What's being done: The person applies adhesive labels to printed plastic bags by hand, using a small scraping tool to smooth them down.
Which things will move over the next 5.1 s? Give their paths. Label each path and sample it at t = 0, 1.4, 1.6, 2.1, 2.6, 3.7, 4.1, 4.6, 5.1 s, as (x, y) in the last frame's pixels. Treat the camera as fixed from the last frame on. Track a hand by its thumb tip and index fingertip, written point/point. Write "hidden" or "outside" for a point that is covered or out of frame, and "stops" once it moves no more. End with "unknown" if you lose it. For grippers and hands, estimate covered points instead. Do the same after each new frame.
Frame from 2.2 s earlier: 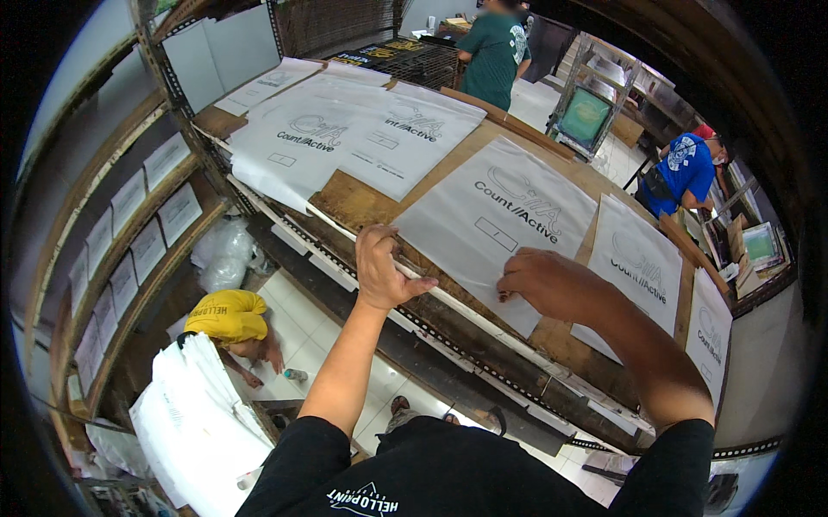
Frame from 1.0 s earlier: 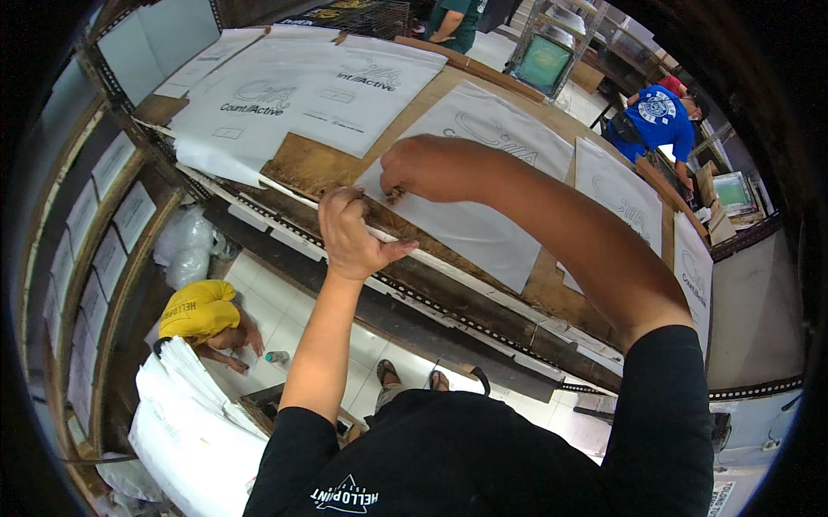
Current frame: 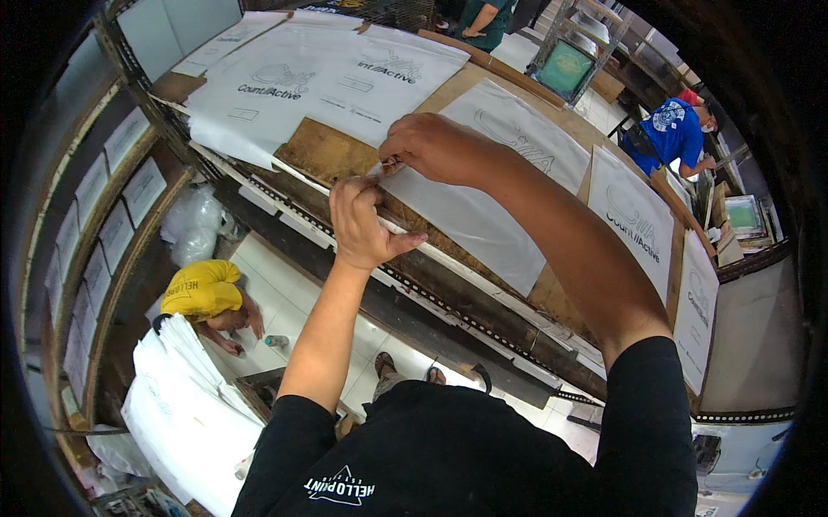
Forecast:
small stained beige rag: (389, 167) (425, 171) (389, 158) (419, 195) (528, 276) (425, 174) (430, 154) (416, 142) (390, 173)
right hand: (401, 157)/(392, 158) (439, 167)/(427, 166) (400, 152)/(388, 152) (434, 192)/(423, 194) (540, 269)/(524, 270) (440, 170)/(427, 168) (444, 148)/(430, 142) (428, 133)/(415, 128) (402, 165)/(393, 163)

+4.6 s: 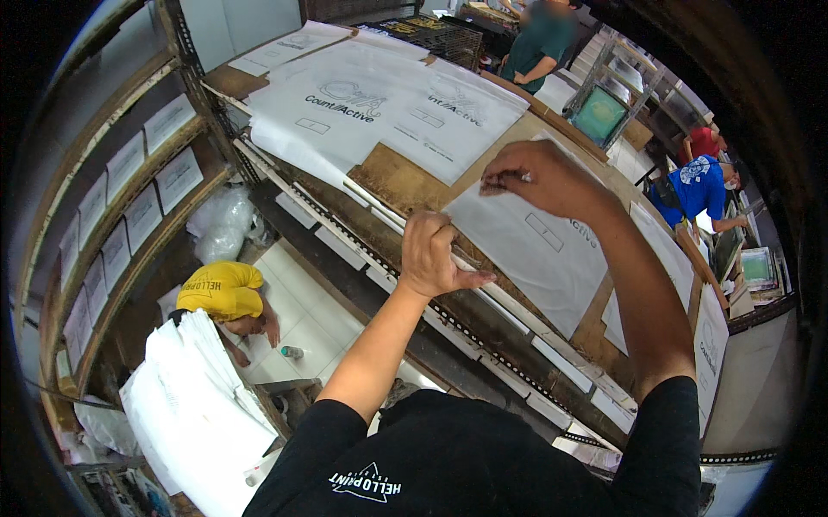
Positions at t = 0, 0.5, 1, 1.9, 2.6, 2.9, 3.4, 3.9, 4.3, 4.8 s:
small stained beige rag: (492, 187) (459, 212) (487, 213) (557, 251) (469, 219) (528, 277) (549, 257) (471, 211) (562, 304) (597, 327)
right hand: (504, 182)/(492, 175) (472, 205)/(463, 202) (500, 210)/(489, 209) (557, 258)/(550, 258) (483, 215)/(472, 213) (539, 275)/(528, 276) (559, 262)/(550, 265) (483, 205)/(473, 206) (572, 301)/(562, 303) (603, 320)/(590, 312)

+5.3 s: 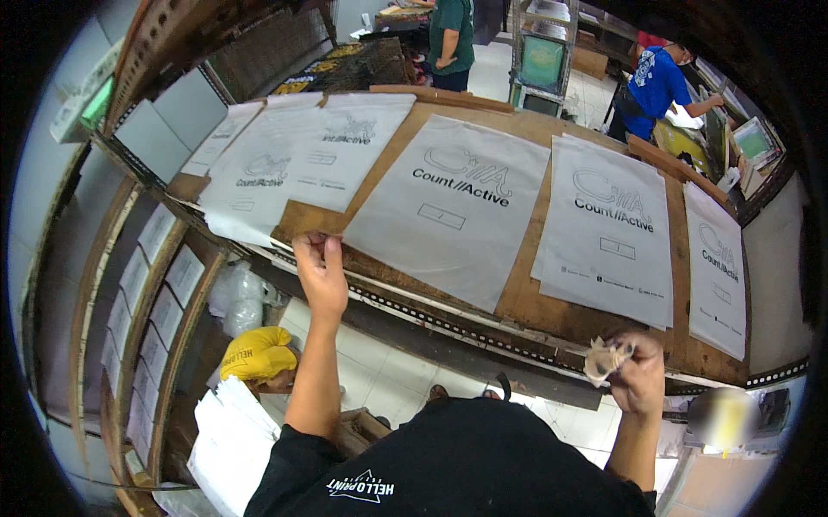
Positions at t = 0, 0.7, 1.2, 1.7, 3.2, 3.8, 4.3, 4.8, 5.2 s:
small stained beige rag: (603, 361) (632, 384) (591, 381) (532, 384) (502, 372) (471, 367) (472, 366) (500, 398) (578, 414)
white Count//Active printed bag: (449, 204) (448, 199) (395, 180) (276, 171) (256, 178) stops
left hand: (340, 241)/(324, 235) (392, 190)/(372, 182) (339, 149)/(329, 148) (239, 149)/(237, 146) (199, 199)/(206, 186) (196, 194)/(197, 181) (226, 162)/(219, 157) (539, 298)/(539, 279) (547, 279)/(542, 271)
right hand: (618, 368)/(614, 346) (641, 392)/(637, 377) (599, 393)/(596, 370) (538, 388)/(540, 371) (509, 383)/(507, 366) (482, 375)/(476, 359) (480, 376)/(475, 359) (511, 406)/(504, 389) (581, 424)/(583, 407)

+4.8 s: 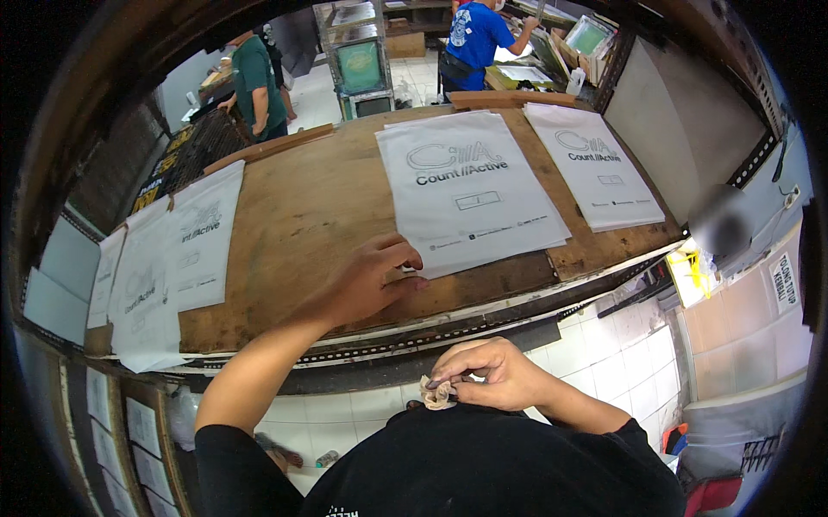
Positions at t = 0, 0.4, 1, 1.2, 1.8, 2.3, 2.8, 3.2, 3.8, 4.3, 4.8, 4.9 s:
small stained beige rag: (437, 392) (523, 363) (509, 365) (490, 371) (495, 324) (435, 307) (403, 377) (413, 418) (430, 425) (451, 413) stops
white Count//Active printed bag: (468, 189) (472, 189) (395, 194) (342, 220) (305, 238) stops
translucent white plastic bottle: hidden hidden hidden hidden hidden hidden outside outside outside (437, 505) (445, 467) (445, 457)
left hand: (422, 286)/(414, 270) (424, 265)/(417, 260) (293, 226)/(296, 228) (262, 265)/(262, 251) (227, 291)/(222, 280) (260, 415)/(259, 413) (415, 481)/(412, 486) outside outside (449, 487)/(377, 479) (449, 459)/(386, 442) (448, 454)/(387, 436)
right hand: (453, 393)/(435, 382) (533, 370)/(524, 355) (523, 364)/(507, 355) (505, 370)/(488, 362) (507, 325)/(493, 309) (455, 305)/(429, 287) (412, 370)/(395, 365) (416, 414)/(402, 409) (439, 422)/(419, 414) (462, 407)/(443, 400) (470, 404)/(453, 398) (476, 406)/(455, 400)

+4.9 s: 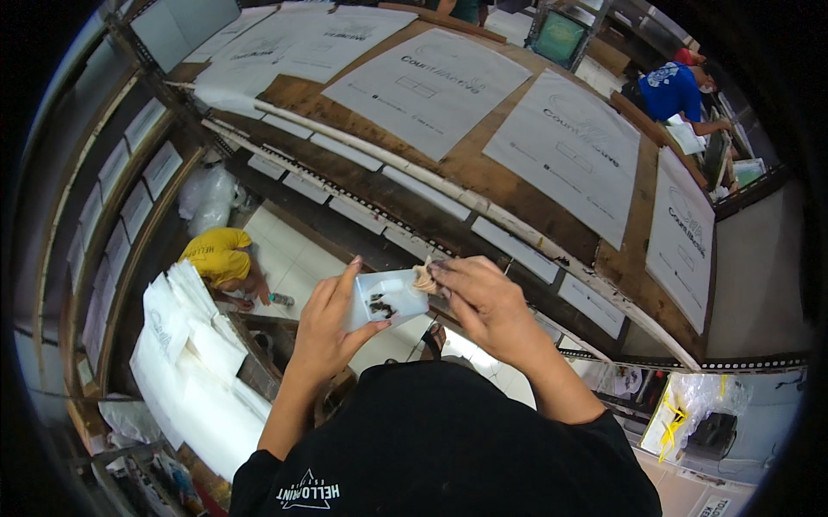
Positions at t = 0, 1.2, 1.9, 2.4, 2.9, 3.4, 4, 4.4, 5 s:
small stained beige rag: (426, 277) (402, 305) (345, 297) (351, 306) (369, 301) (479, 241) (596, 228) (421, 94) (351, 87)
translucent white plastic bottle: (387, 297) (367, 306) (326, 324) (258, 364) (243, 383) (220, 383) stops
left hand: (385, 327)/(356, 259) (375, 322)/(370, 269) (338, 344)/(305, 310) (270, 371)/(251, 378) (245, 386)/(228, 407) (292, 290)/(268, 271) (365, 138)/(339, 96) (359, 144)/(340, 97) (366, 144)/(343, 104)
right hand: (448, 296)/(437, 272) (408, 318)/(402, 307) (371, 308)/(352, 295) (361, 307)/(353, 299) (384, 303)/(374, 296) (498, 253)/(482, 235) (607, 239)/(597, 224) (439, 101)/(428, 83) (365, 81)/(357, 82)

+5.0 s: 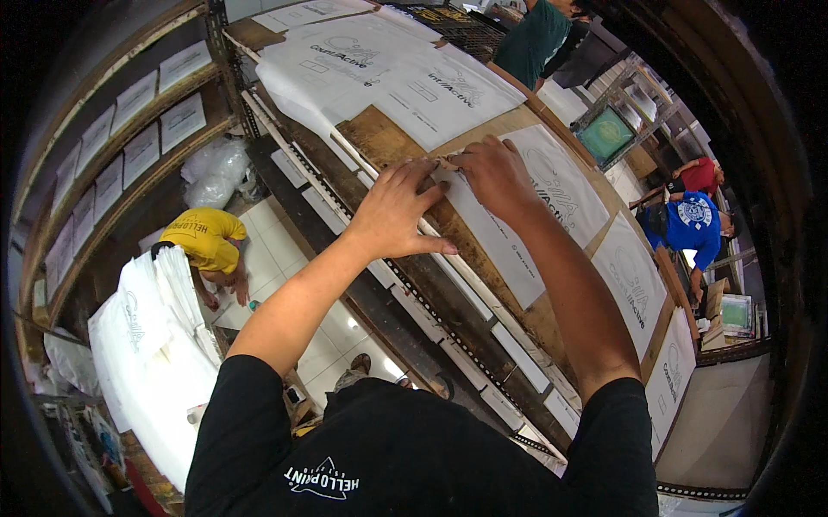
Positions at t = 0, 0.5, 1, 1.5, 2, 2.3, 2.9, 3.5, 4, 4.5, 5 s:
small stained beige rag: (449, 164) (486, 222) (526, 282) (447, 165) (484, 220) (520, 269) (485, 178) (460, 165) (462, 189) (520, 276) (538, 223)
right hand: (467, 167)/(457, 162) (509, 229)/(489, 224) (547, 288)/(530, 283) (470, 165)/(456, 162) (503, 220)/(486, 224) (542, 280)/(521, 276) (501, 184)/(490, 175) (477, 165)/(466, 159) (484, 187)/(470, 188) (542, 283)/(522, 278) (548, 228)/(532, 216)

